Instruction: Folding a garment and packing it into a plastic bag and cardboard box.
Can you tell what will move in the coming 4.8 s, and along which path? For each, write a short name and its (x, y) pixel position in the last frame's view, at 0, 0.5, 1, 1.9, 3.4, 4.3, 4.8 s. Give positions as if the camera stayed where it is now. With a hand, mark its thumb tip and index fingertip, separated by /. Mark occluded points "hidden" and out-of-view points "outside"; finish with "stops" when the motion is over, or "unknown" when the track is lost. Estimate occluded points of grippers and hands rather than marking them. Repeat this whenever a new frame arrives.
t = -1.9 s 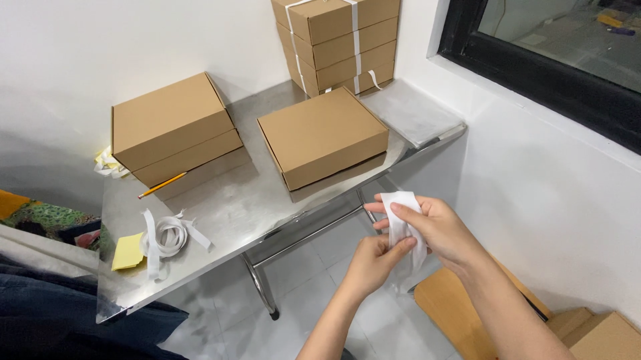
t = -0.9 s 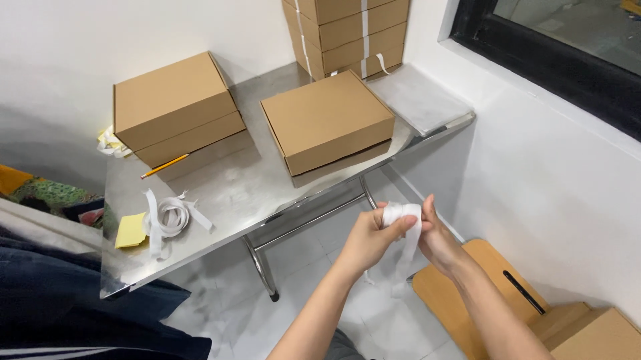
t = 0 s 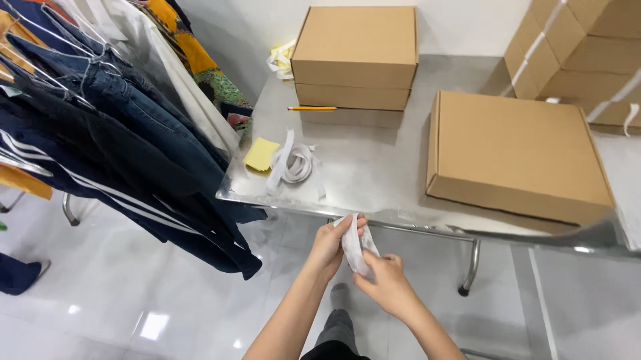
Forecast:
white ribbon: (359, 245) (319, 197) (307, 179) (290, 169) stops
cardboard mailer box: (515, 158) (515, 158) (515, 158) (515, 158) (518, 164) (513, 132) (499, 130)
left hand: (353, 216)/(362, 219) (308, 182)/(304, 183) (287, 143)/(290, 138) (363, 145)/(374, 144) (432, 171)/(423, 165) (412, 152)/(422, 130) (433, 163)/(442, 137)
right hand: (354, 276)/(361, 273) (316, 205)/(314, 205) (307, 184)/(297, 165) (486, 215)/(482, 211) (595, 138)/(585, 144) (567, 55)/(589, 41) (533, 164)/(560, 154)

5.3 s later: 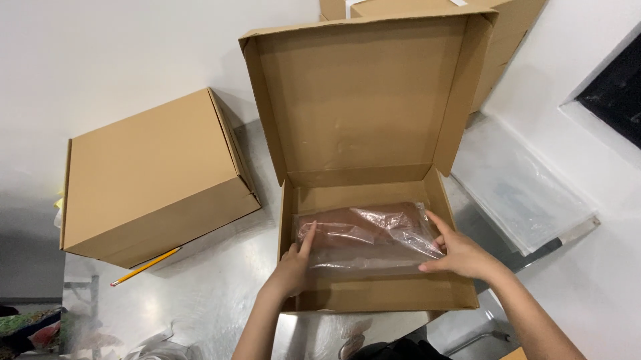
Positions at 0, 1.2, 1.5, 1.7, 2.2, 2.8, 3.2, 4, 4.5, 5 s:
clear plastic zip bag: (367, 241) (377, 255) (388, 315) (381, 339) (374, 328) (367, 319) (360, 316) (364, 329) (375, 331) (375, 344)
left hand: (295, 273)/(315, 223) (281, 232)/(282, 215) (289, 303)/(286, 275) outside/(286, 340) outside outside outside outside outside outside
right hand: (420, 271)/(426, 213) (498, 238)/(482, 227) (512, 318)/(495, 294) outside outside outside outside outside outside outside

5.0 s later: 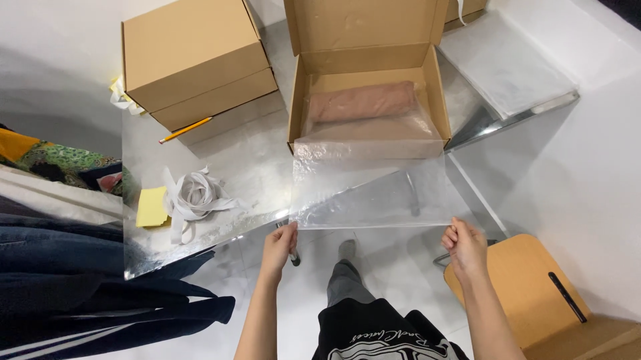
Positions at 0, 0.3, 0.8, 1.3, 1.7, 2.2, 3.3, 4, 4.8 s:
clear plastic zip bag: (369, 165) (373, 165) (372, 166) (377, 162) (382, 151) (390, 136) (388, 164) (393, 100) (368, 69)
brown shirt: (362, 102) (362, 102) (362, 102) (362, 102) (362, 102) (362, 102) (367, 110) (347, 78) (332, 57)
left hand: (296, 222)/(295, 241) (301, 216)/(292, 215) (340, 232)/(312, 202) (310, 199)/(318, 192) (302, 150)/(324, 143) (310, 142)/(329, 78) (309, 56)/(321, 40) (314, 33)/(319, 17) (251, 28)/(259, 29)
right hand: (454, 218)/(459, 232) (457, 221)/(460, 236) (460, 221)/(462, 236) (479, 211)/(480, 226) (384, 222)/(395, 204) (397, 185)/(397, 172) (389, 91)/(402, 105) (353, 51)/(365, 44) (323, 8)/(338, 12)

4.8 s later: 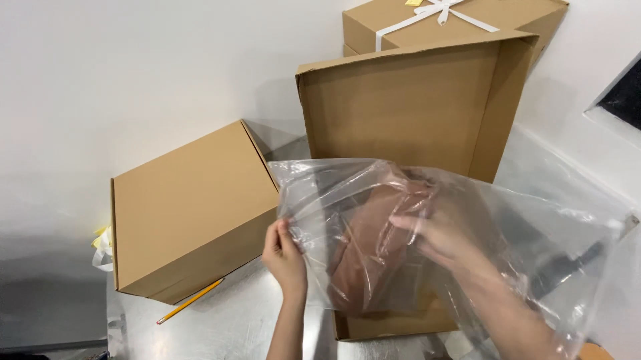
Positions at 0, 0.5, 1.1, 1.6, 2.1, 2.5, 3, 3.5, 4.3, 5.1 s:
clear plastic zip bag: (421, 245) (347, 211) (352, 230) (357, 254) stops
brown shirt: (379, 240) (448, 219) (532, 204) (585, 244) outside outside outside outside outside outside
left hand: (280, 223)/(289, 220) (223, 232)/(235, 230) (272, 232)/(267, 219) (386, 268)/(392, 259) outside outside outside outside outside outside
right hand: (379, 218)/(390, 206) (487, 192)/(475, 188) (523, 179)/(533, 168) (561, 230)/(590, 195) outside outside outside outside outside outside

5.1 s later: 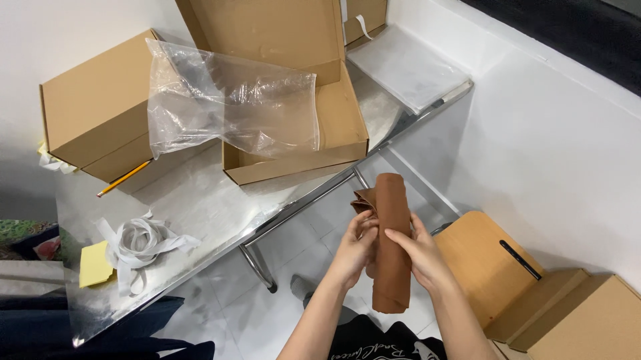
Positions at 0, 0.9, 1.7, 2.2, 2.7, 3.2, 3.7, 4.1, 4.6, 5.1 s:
brown shirt: (391, 243) (369, 257) (332, 254) (249, 327) outside outside outside outside outside outside
left hand: (377, 230)/(372, 211) (353, 230)/(346, 218) (319, 236)/(312, 249) (244, 309)/(249, 315) outside outside outside outside outside outside
right hand: (380, 231)/(399, 211) (373, 230)/(370, 217) (380, 214)/(379, 231) (246, 286)/(245, 300) outside outside outside outside outside outside

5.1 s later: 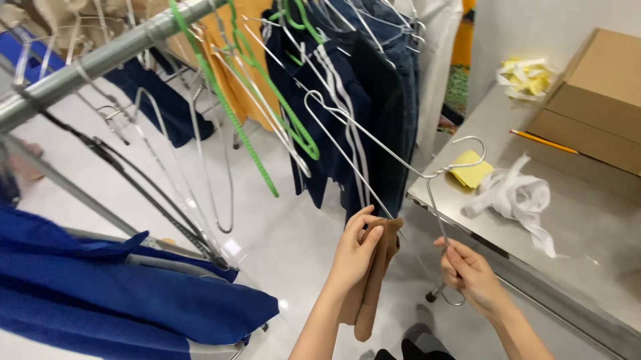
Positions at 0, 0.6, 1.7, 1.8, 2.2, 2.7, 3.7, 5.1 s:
brown shirt: (371, 275) (409, 291) (350, 294) (352, 294) (361, 277) (385, 270) (414, 293) (404, 271)
silver wire hanger: (406, 190) (423, 235) (462, 220) (416, 233) (409, 228) (442, 231) (412, 245) (354, 185)
left hand: (379, 228)/(385, 226) (400, 256)/(401, 258) (347, 252)/(354, 247) (346, 251)/(353, 246) (307, 247)/(314, 240) (296, 241)/(304, 238) (351, 254)/(344, 249) (312, 196)/(300, 185)
right hand: (448, 249)/(432, 245) (467, 241)/(442, 227) (426, 186)/(426, 209) (403, 198)/(403, 220) (431, 213)/(421, 231) (465, 216)/(456, 232) (399, 230)/(399, 243) (445, 251)/(427, 237)

